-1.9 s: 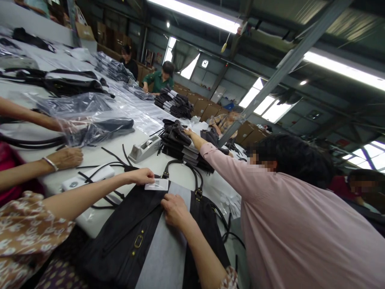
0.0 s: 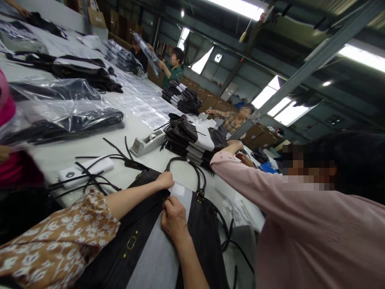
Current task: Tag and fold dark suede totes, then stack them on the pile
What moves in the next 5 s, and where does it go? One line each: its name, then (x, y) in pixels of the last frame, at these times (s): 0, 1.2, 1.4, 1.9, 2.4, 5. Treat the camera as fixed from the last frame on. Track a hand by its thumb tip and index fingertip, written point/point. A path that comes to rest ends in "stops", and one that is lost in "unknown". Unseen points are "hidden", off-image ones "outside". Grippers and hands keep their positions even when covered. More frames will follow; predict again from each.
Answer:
dark suede tote with white band: (158, 245) (158, 245) (158, 245) (155, 252) (157, 248) (205, 133)
left hand: (176, 182)/(172, 182) (170, 180)/(172, 176) (171, 169)/(171, 171) (157, 192)/(162, 178) (101, 227)/(94, 211) (189, 109)/(184, 108)
right hand: (167, 210)/(164, 210) (166, 211)/(162, 207) (165, 209)/(161, 200) (197, 250)/(204, 233) (219, 285)/(210, 283) (224, 161)/(226, 159)

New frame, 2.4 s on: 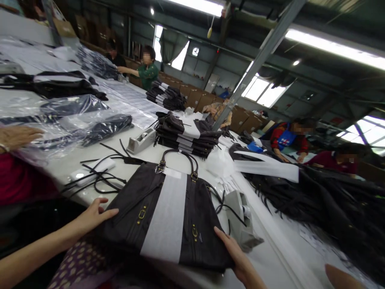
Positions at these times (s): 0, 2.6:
dark suede tote with white band: (165, 217) (190, 121)
left hand: (118, 204)/(108, 199) (171, 104)/(167, 104)
right hand: (213, 225)/(209, 230) (208, 143)/(210, 141)

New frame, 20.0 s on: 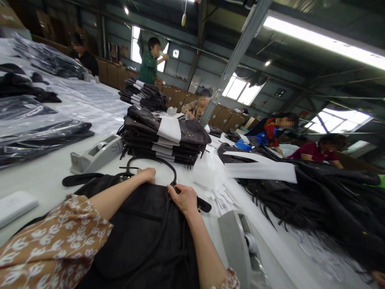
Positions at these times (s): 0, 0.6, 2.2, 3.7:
dark suede tote with zip pocket: (141, 241) (151, 241) (128, 278) (129, 271)
white foam wrapping strip: hidden (171, 177) (149, 167) (149, 167)
left hand: (154, 186)/(153, 178) (175, 168)/(170, 170) unknown
right hand: (169, 185)/(172, 191) (183, 197)/(186, 204) (171, 208)/(175, 201) outside

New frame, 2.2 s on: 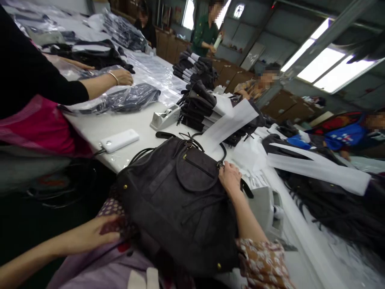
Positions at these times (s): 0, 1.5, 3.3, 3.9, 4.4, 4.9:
dark suede tote with zip pocket: (177, 201) (179, 196) (186, 186) (191, 184) stops
right hand: (222, 167)/(224, 164) (164, 252)/(172, 227) (217, 141)/(216, 142) (233, 147)/(229, 150) (208, 155)/(214, 147) (204, 162)/(210, 155)

